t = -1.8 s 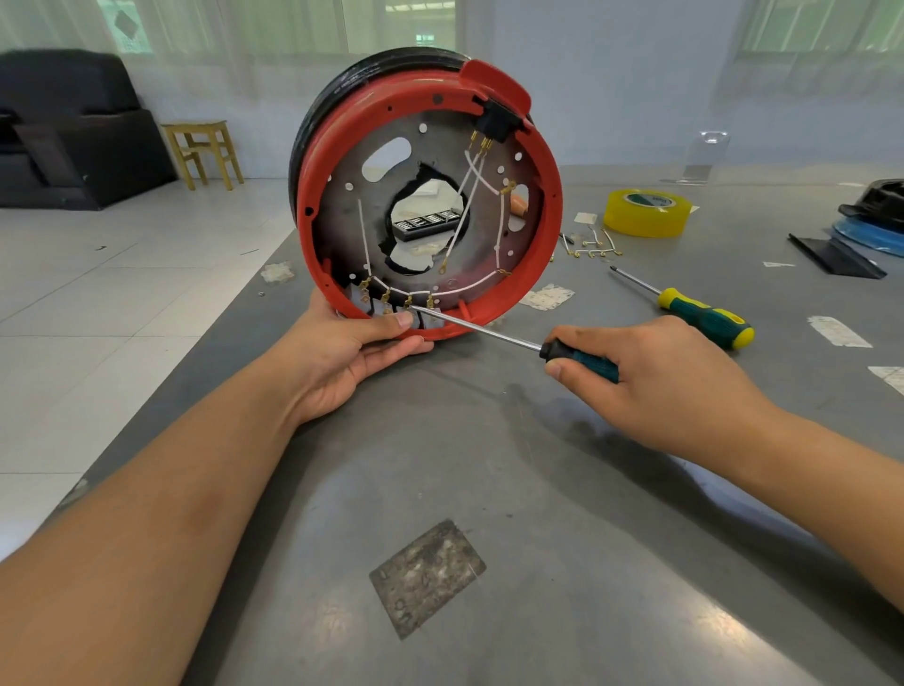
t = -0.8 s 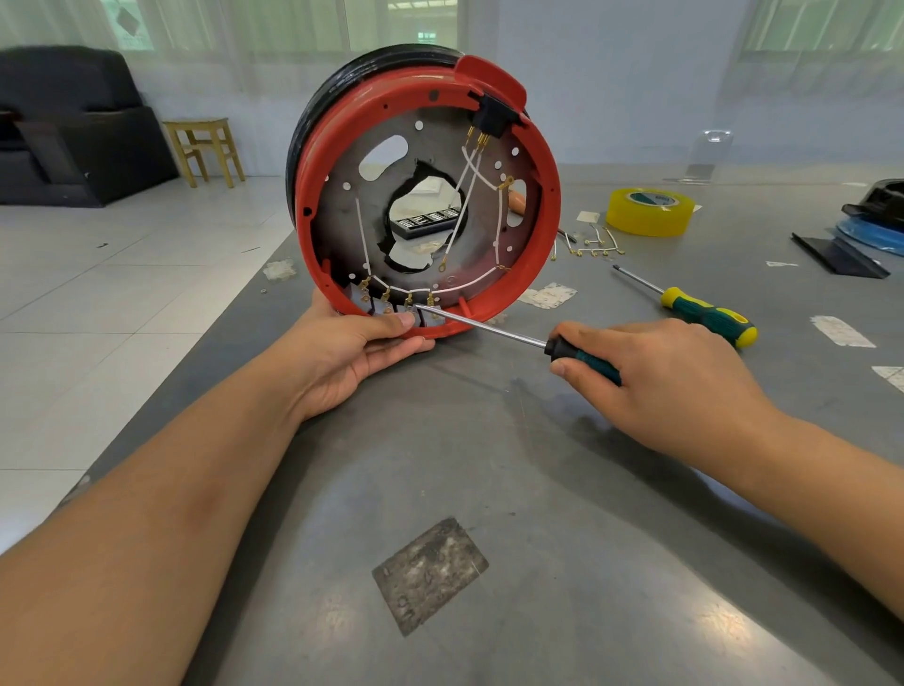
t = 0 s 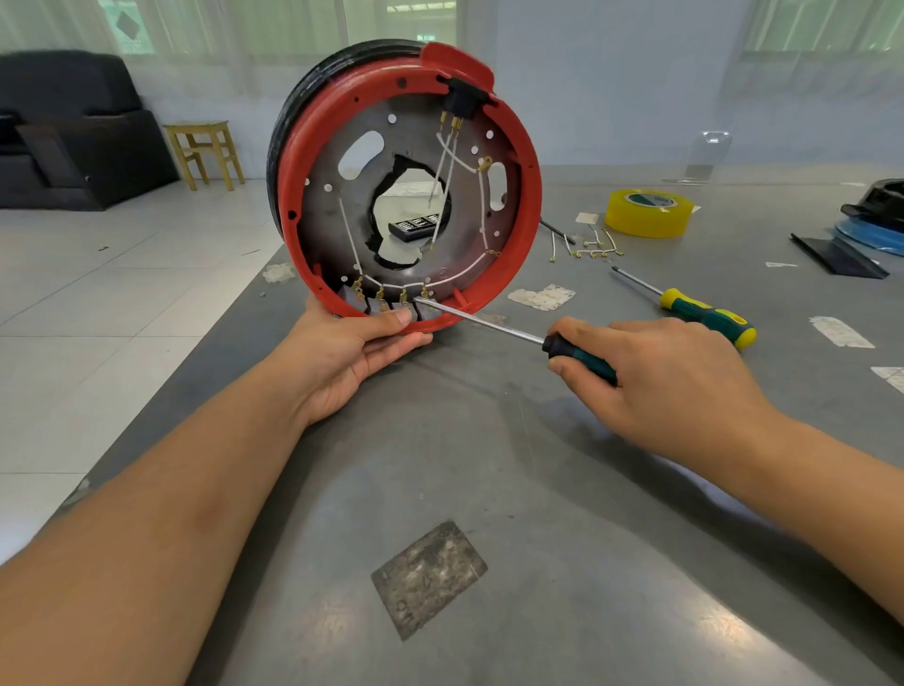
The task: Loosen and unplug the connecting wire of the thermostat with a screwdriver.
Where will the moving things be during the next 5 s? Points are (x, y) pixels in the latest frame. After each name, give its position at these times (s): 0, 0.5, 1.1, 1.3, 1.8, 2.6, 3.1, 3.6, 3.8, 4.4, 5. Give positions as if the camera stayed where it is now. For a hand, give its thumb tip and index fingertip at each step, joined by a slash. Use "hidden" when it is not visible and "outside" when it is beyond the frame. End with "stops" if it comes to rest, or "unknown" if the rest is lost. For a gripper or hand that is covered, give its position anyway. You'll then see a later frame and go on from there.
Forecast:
round red and black cooker housing: (407, 190) (420, 194) (399, 184) (392, 182) (380, 176) (401, 182) (404, 183) (409, 179) (413, 181) (423, 188) (408, 187)
teal and black screwdriver: (549, 344) (547, 353) (532, 362) (530, 362) (531, 361) (554, 347) (559, 343) (564, 344) (569, 343) (568, 342) (564, 337)
left hand: (410, 317)/(400, 292) (416, 327)/(399, 288) (412, 315)/(384, 286) (412, 312)/(380, 284) (410, 306)/(377, 289) (421, 317)/(395, 290) (421, 319)/(397, 287) (422, 318)/(402, 287) (424, 320)/(400, 287) (427, 322)/(409, 290) (423, 319)/(415, 301)
right hand: (558, 358)/(554, 338) (552, 364)/(549, 341) (533, 376)/(538, 351) (532, 378)/(538, 351) (531, 378)/(535, 352) (566, 358)/(563, 340) (572, 349)/(565, 335) (565, 345)/(563, 353) (570, 346)/(565, 349) (577, 348)/(563, 340) (571, 347)/(571, 335)

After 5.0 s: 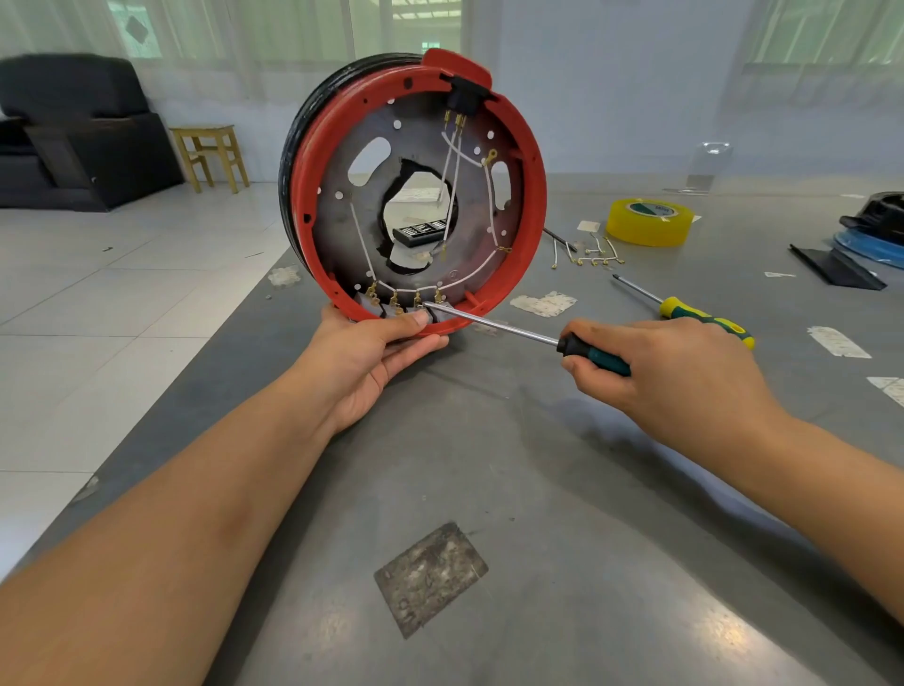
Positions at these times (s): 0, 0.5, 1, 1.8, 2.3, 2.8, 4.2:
round red and black cooker housing: (414, 195) (431, 197) (450, 209) (469, 216) (465, 217) (455, 215) (442, 217)
teal and black screwdriver: (565, 344) (582, 333) (585, 344) (586, 352) (585, 346) (582, 344) (551, 347)
left hand: (426, 324)/(419, 306) (428, 323)/(393, 288) (424, 314)/(404, 293) (429, 322)/(400, 284) (428, 321)/(395, 283) (424, 321)/(391, 284) (416, 299)/(388, 284)
right hand: (572, 353)/(572, 342) (593, 344)/(588, 335) (593, 351)/(584, 347) (591, 352)/(578, 349) (591, 350)/(577, 340) (588, 353)/(582, 337) (582, 377)/(585, 340)

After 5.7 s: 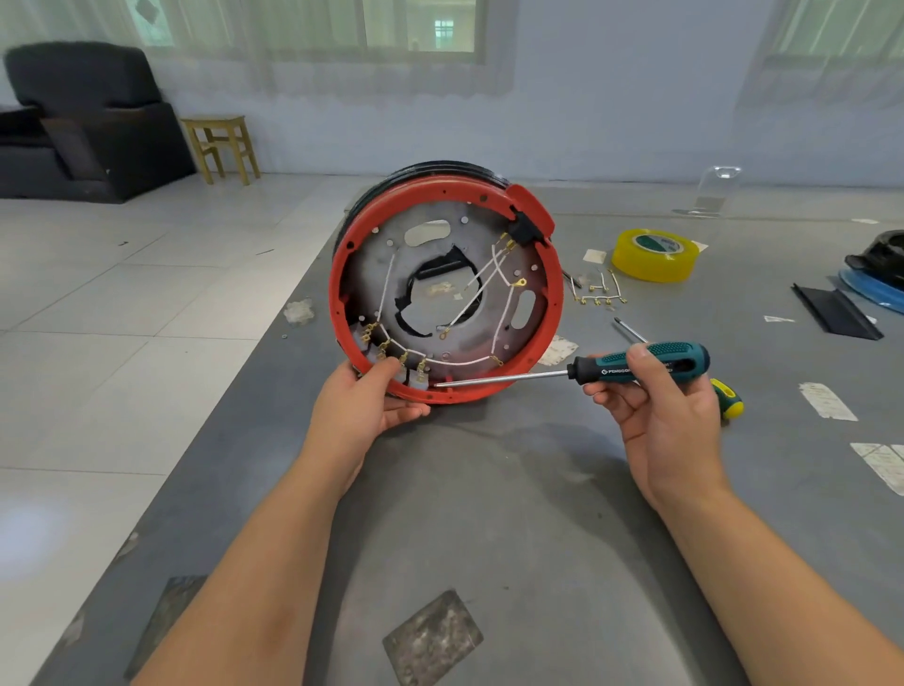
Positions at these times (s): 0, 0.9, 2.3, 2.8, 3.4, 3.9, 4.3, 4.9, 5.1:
round red and black cooker housing: (446, 286) (431, 288) (430, 286) (424, 285) (405, 278) (393, 271) (382, 269) stops
teal and black screwdriver: (573, 372) (553, 371) (550, 391) (544, 411) (536, 416) (531, 418) stops
left hand: (395, 363)/(402, 366) (393, 376)/(409, 379) (390, 364)/(393, 368) (384, 364)/(386, 366) (379, 366)/(381, 371) stops
right hand: (633, 346)/(635, 351) (610, 353)/(612, 345) (598, 400)/(623, 383) (591, 430)/(588, 409) (580, 442)/(576, 413) (568, 448)/(577, 412) stops

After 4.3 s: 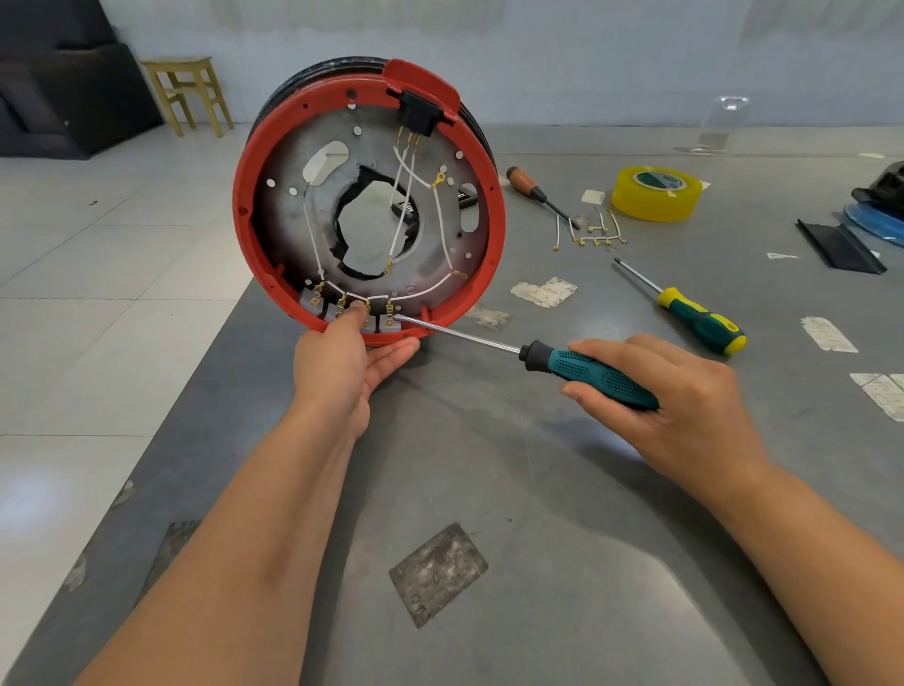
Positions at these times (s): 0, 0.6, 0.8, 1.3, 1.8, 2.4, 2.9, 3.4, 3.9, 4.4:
round red and black cooker housing: (369, 204) (359, 199) (366, 202) (375, 205) (374, 205) (346, 196) (326, 206) (345, 200) (340, 199) (331, 201)
teal and black screwdriver: (528, 354) (523, 352) (526, 352) (539, 349) (533, 351) (515, 353) (500, 350) (517, 351) (512, 352) (499, 353)
right hand: (574, 389)/(576, 343) (571, 388)/(571, 339) (574, 383)/(575, 340) (584, 373)/(583, 339) (578, 376)/(574, 344) (559, 384)/(561, 348) (544, 389)/(547, 347) (561, 380)/(564, 350) (555, 380)/(558, 350) (542, 390)/(544, 350)

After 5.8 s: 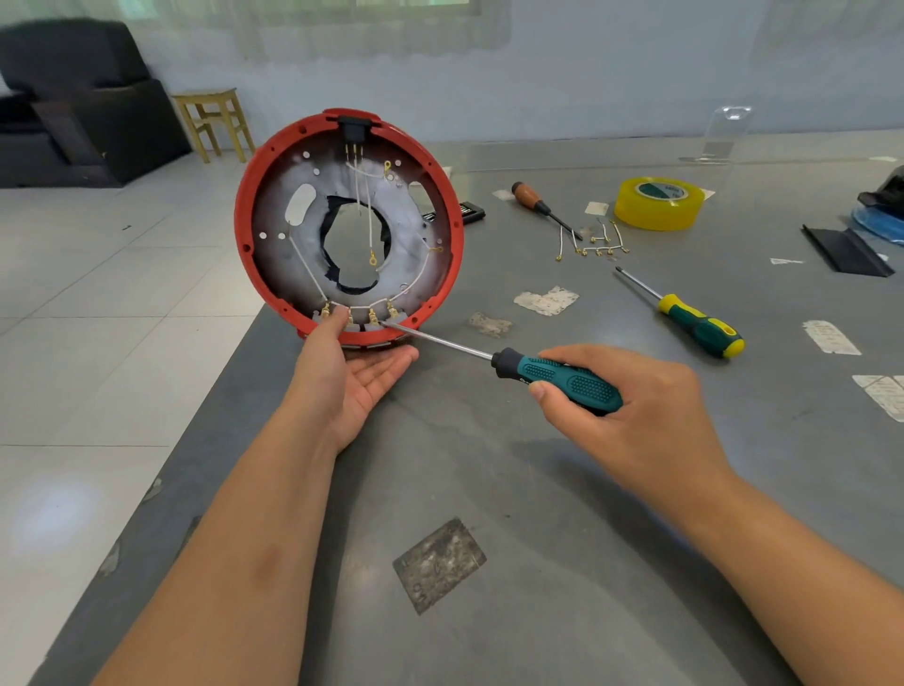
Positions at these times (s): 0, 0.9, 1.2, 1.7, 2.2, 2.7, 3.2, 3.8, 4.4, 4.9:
round red and black cooker housing: (349, 228) (380, 233) (357, 233) (370, 235) (378, 234) (390, 235) (382, 230) (382, 229) (376, 231) (368, 233)
teal and black screwdriver: (501, 361) (505, 363) (505, 356) (511, 353) (512, 347) (517, 346) (511, 346) (507, 349) (502, 351) (506, 345)
left hand: (352, 308)/(384, 323) (377, 325)/(393, 339) (370, 329)/(389, 341) (370, 335)/(394, 348) (366, 331)/(385, 351) (370, 330)/(387, 362) (371, 330)/(396, 355) (387, 321)/(398, 362) (390, 341)/(408, 360) (385, 341)/(404, 362)
right hand: (541, 385)/(541, 359) (539, 388)/(555, 339) (541, 383)/(572, 357) (549, 374)/(580, 334) (557, 368)/(578, 340) (562, 359)/(590, 335) (555, 360)/(585, 339) (550, 364)/(580, 341) (547, 367)/(577, 340) (550, 357)/(583, 337)

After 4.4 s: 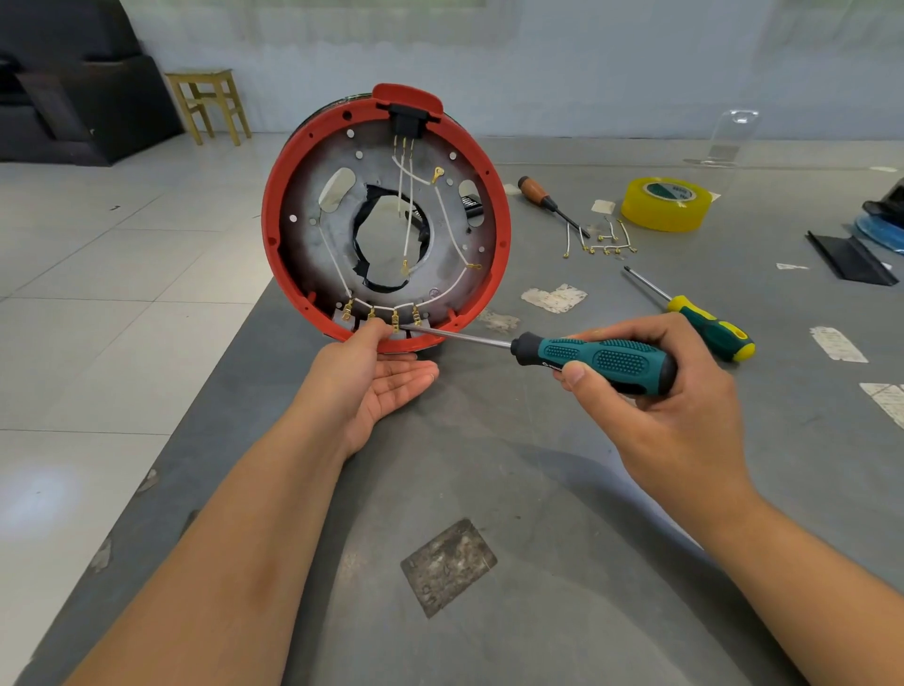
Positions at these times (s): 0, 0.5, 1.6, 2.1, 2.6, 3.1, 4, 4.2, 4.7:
round red and black cooker housing: (387, 219) (379, 221) (370, 221) (362, 221) (339, 213) (350, 218) (385, 218) (410, 222) (433, 231)
teal and black screwdriver: (523, 348) (526, 341) (504, 356) (492, 354) (483, 367) (475, 366) (582, 373) (562, 388) (514, 386)
left hand: (398, 333)/(415, 353) (393, 333)/(411, 356) (385, 336)/(403, 344) (382, 336)/(402, 347) (374, 333)/(396, 336) (378, 330)/(402, 338) (394, 328)/(410, 343) (415, 333)/(431, 349) (433, 337)/(451, 362)
right hand: (569, 366)/(602, 338) (571, 355)/(607, 336) (549, 378)/(575, 347) (534, 378)/(559, 346) (524, 410)/(545, 366) (514, 413)/(532, 364) (621, 296)/(612, 318) (562, 288)/(558, 310) (498, 301)/(491, 304)

